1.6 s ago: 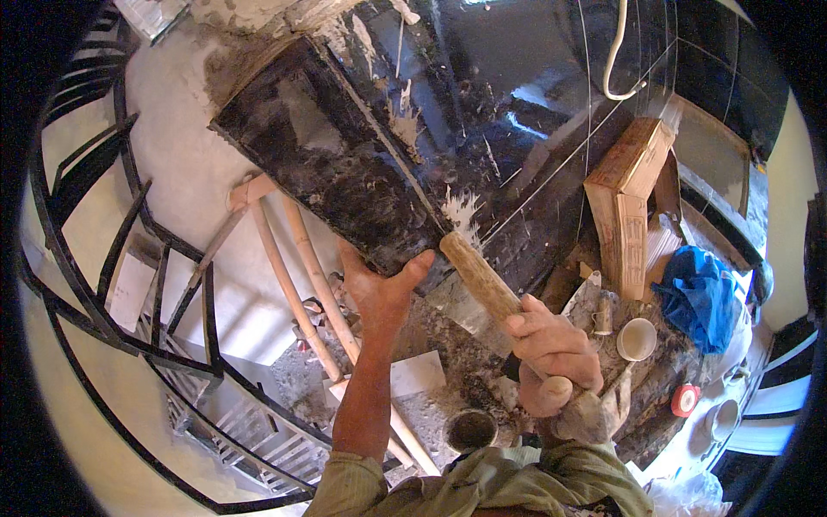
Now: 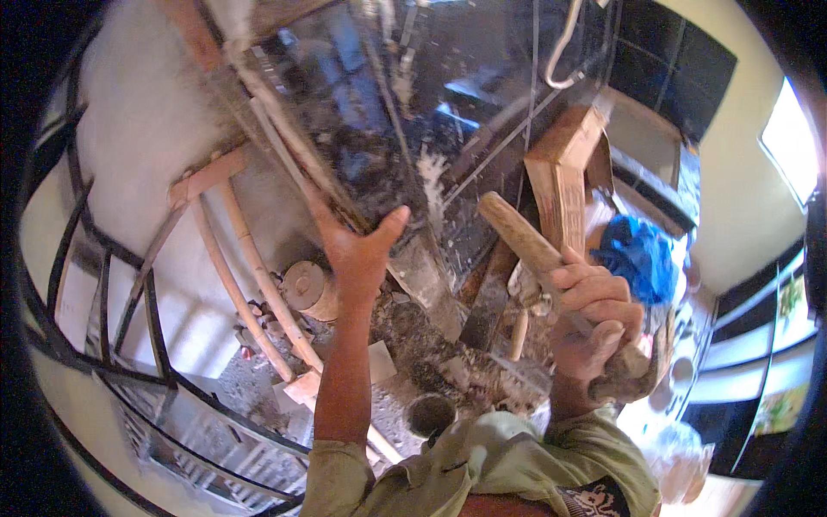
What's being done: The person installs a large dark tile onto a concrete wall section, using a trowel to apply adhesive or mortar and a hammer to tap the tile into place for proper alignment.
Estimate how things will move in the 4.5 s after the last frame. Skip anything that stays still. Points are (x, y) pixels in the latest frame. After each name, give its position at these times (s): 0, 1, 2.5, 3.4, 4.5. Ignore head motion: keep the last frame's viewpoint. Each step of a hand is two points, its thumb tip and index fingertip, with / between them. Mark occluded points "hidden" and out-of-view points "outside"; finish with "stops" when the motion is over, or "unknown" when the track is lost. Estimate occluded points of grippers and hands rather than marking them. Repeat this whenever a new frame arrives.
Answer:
claw hammer with wooden handle: (569, 287) (612, 388) hidden hidden hidden
left hand: (405, 212)/(330, 177) (379, 171)/(310, 157) (389, 128)/(244, 131) (382, 105)/(240, 108) (378, 62)/(206, 48)
right hand: (615, 338)/(594, 314) (598, 372)/(607, 361) (599, 363)/(606, 350) (604, 360)/(615, 351) (596, 232)/(602, 220)

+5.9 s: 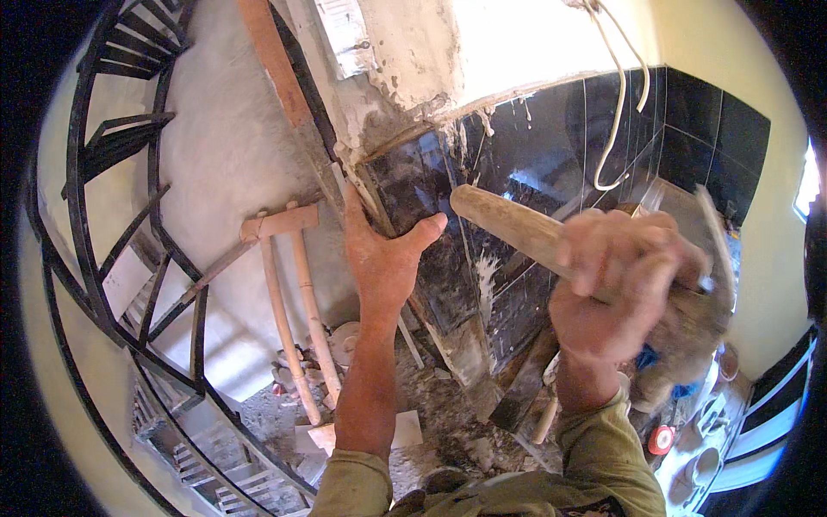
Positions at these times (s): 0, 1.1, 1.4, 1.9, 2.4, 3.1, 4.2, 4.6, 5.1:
claw hammer with wooden handle: (592, 355) (584, 264) (577, 274) (566, 285) (562, 290) (561, 312) (540, 338) (541, 340) (545, 349)
left hand: (441, 216)/(377, 172) (441, 225)/(366, 179) (452, 252)/(380, 205) (451, 252)/(380, 205) (454, 256)/(375, 212) (457, 274)/(389, 229) (467, 300)/(396, 259) (466, 299)/(395, 258) (471, 314)/(396, 274)
right hand: (681, 273)/(645, 226) (635, 277)/(609, 230) (642, 307)/(622, 262) (633, 327)/(612, 286) (631, 319)/(610, 280) (627, 353)/(609, 317) (587, 367)/(569, 343) (590, 361)/(570, 338) (599, 369)/(578, 352)

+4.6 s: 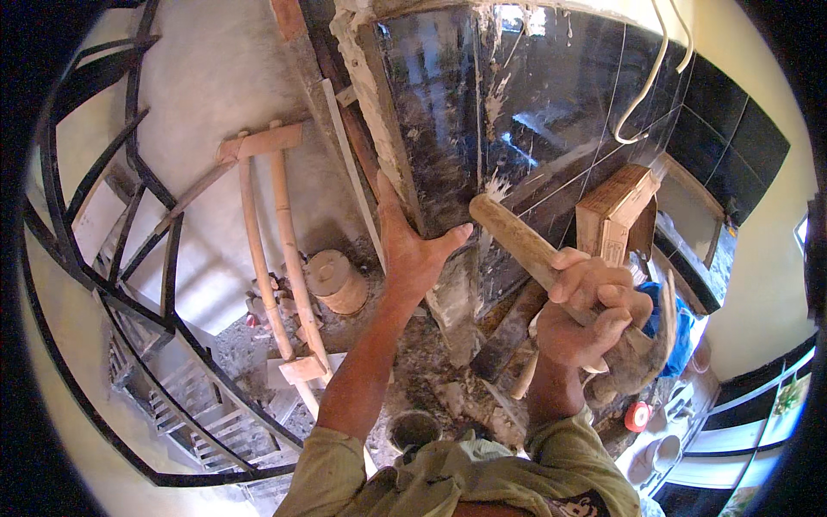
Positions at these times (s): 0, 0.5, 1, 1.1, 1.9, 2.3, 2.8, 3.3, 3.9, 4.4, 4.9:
claw hammer with wooden handle: (569, 287) (565, 298) (559, 297) (564, 298) (560, 308) (540, 302) (542, 296) (563, 284) (586, 254) (613, 254) (576, 352)
left hand: (467, 229)/(388, 174) (469, 247)/(386, 194) (466, 245)/(391, 192) (466, 245)/(391, 191) (464, 242)/(390, 194) (468, 244)/(396, 196) (470, 245)/(396, 196) (474, 246)/(400, 197) (474, 247)/(402, 199) (472, 247)/(398, 199) (448, 229)/(374, 183)
right hand: (625, 321)/(602, 289) (626, 332)/(604, 308) (614, 328)/(591, 308) (616, 333)/(594, 311) (614, 336)/(591, 309) (599, 330)/(574, 307) (618, 339)/(588, 320) (648, 331)/(610, 312) (681, 306)/(633, 286) (712, 323)/(667, 294) (583, 337)/(588, 334)

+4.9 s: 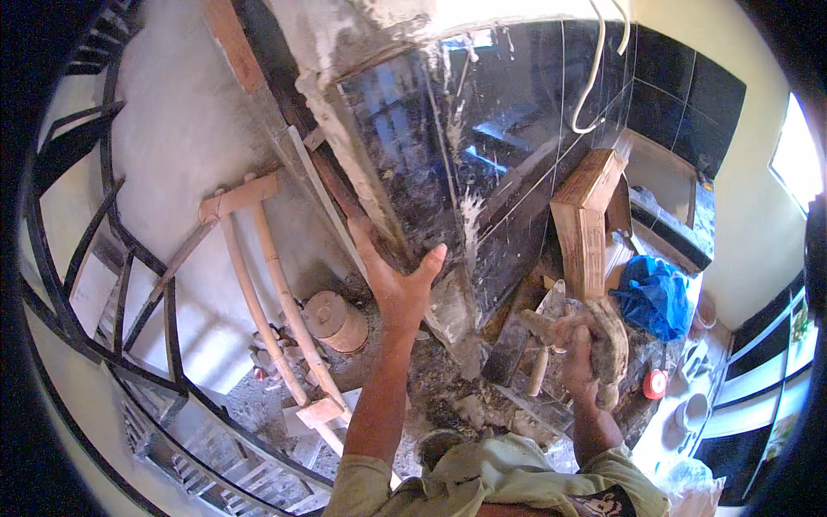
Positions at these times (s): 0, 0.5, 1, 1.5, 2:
claw hammer with wooden handle: (579, 336) (553, 290) (521, 268) (592, 339) (594, 366)
left hand: (437, 249)/(360, 219) (442, 239)/(374, 206) (444, 239)/(379, 205) (482, 257)/(389, 219) (438, 291)/(376, 239)
right hand: (582, 321)/(587, 318) (627, 363)/(623, 308) (605, 312)/(576, 285) (615, 311)/(614, 303) (578, 372)/(578, 357)

